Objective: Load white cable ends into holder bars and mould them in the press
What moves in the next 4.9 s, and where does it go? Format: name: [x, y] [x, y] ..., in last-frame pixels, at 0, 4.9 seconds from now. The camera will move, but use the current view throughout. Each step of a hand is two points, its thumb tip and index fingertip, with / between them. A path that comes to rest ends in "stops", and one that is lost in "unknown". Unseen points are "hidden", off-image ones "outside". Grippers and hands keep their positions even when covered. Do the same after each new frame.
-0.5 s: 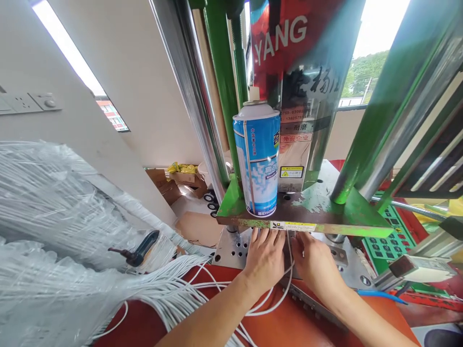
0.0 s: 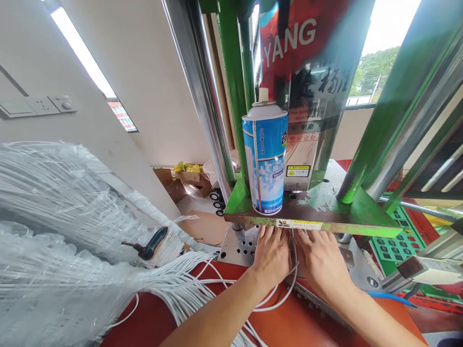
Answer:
bunch of four white cables: [294, 268] [284, 263]
left hand: [290, 244]/[292, 226] [324, 306]/[327, 326]
right hand: [299, 240]/[293, 232] [336, 332]/[328, 315]

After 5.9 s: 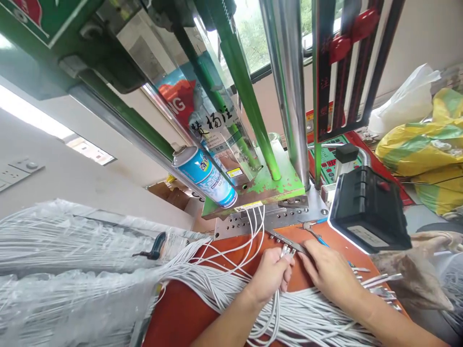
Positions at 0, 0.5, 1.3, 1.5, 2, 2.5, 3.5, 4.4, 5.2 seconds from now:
metal holder bar: [288, 242] [288, 243] [289, 244] [291, 243] [291, 245] [287, 242] [287, 246] [278, 249] [272, 256]
bunch of four white cables: [281, 270] [282, 269] [279, 268] [281, 268] [278, 268] [278, 267] [277, 270] [275, 273] [281, 280]
left hand: [294, 252]/[293, 262] [298, 254]/[293, 263] [290, 249]/[287, 258] [291, 247]/[288, 259] [280, 238]/[279, 251] [271, 240]/[269, 252] [272, 245]/[269, 255] [272, 257]/[273, 268] [261, 206]/[269, 209]
right hand: [303, 253]/[305, 258] [305, 256]/[305, 262] [302, 254]/[306, 261] [303, 253]/[306, 259] [301, 254]/[305, 260] [301, 252]/[306, 259] [299, 257]/[297, 255] [298, 268]/[290, 260] [297, 263]/[291, 250]

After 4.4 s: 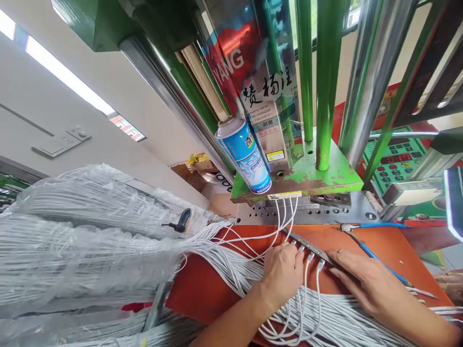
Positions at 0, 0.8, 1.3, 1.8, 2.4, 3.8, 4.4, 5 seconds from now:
metal holder bar: [311, 248] [303, 253] [314, 256] [314, 256] [314, 256] [314, 256] [314, 256] [302, 254]
metal holder bar: hidden hidden hidden hidden [323, 214] [307, 232] stops
bunch of four white cables: [286, 216] [287, 216] [288, 210] [285, 208] [295, 246] [349, 334] [248, 278] hidden
bunch of four white cables: [304, 272] [311, 280] [311, 280] [311, 280] [311, 280] [311, 280] [311, 280] [304, 283]
left hand: [301, 254]/[301, 266] [296, 198]/[302, 204] [293, 195]/[301, 199] [288, 188]/[294, 195] [297, 248]/[308, 261] [329, 311]/[346, 313] [252, 247]/[257, 236] [287, 261]/[288, 267]
right hand: [334, 273]/[324, 262] [333, 267]/[324, 251] unknown

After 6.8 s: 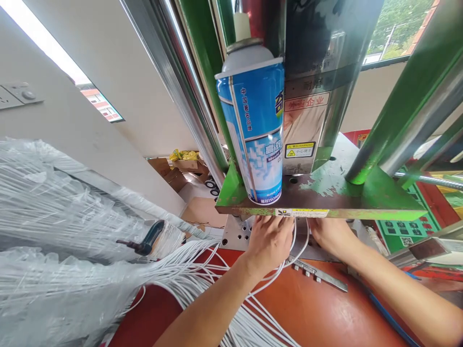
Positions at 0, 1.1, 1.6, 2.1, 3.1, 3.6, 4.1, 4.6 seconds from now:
bunch of four white cables: hidden hidden hidden hidden outside outside outside [321, 326]

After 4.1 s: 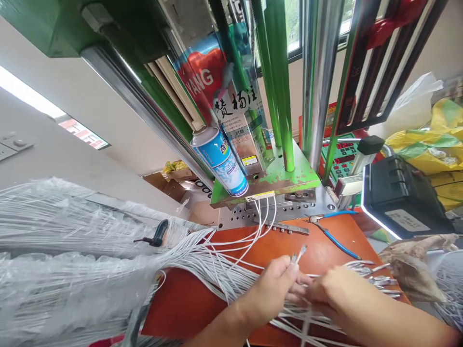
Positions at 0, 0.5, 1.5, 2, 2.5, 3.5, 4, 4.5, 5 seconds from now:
metal holder bar: [287, 227] [288, 227] [294, 238] [294, 236] [293, 235] [299, 238] [296, 239] [297, 242] [293, 240]
bunch of four white cables: [295, 272] [283, 258] [285, 258] [286, 256] [285, 256] [288, 261] [287, 262] [285, 266] [286, 263]
left hand: [298, 263]/[302, 278] [296, 238]/[297, 251] [292, 238]/[291, 255] [288, 238]/[287, 250] [286, 236]/[288, 251] [276, 232]/[276, 244] [278, 233]/[278, 245] [280, 234]/[279, 246] [291, 254]/[289, 260]
right hand: [311, 287]/[317, 295] [304, 234]/[292, 227] [301, 244]/[298, 244] [302, 247]/[298, 244] [304, 245]/[298, 240] [312, 248]/[310, 248] [311, 250]/[308, 251] [311, 255]/[309, 259] [309, 254]/[303, 251]

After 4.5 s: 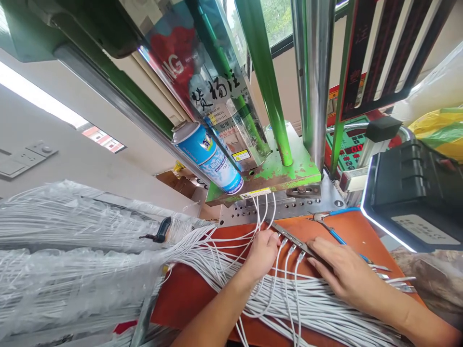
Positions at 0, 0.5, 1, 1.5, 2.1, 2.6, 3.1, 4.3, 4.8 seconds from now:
metal holder bar: [297, 243] [293, 240] [291, 242] [289, 241] [292, 242] [287, 243] stops
bunch of four white cables: [263, 210] [263, 210] [263, 210] [263, 210] [263, 210] [264, 208] [265, 203] [268, 267] [283, 293]
left hand: [280, 232]/[279, 245] [291, 255]/[289, 261] [290, 258]/[293, 263] [296, 265]/[299, 273] [285, 245]/[283, 251] [268, 188]/[274, 194] [267, 189]/[274, 194] [259, 269]/[251, 287] [259, 272]/[272, 265]
right hand: [312, 257]/[311, 261] [310, 256]/[305, 252] [310, 260]/[310, 265] [309, 254]/[305, 254] [307, 255]/[301, 247] [291, 196]/[292, 189] [266, 169]/[269, 164] [300, 231]/[295, 226] unknown

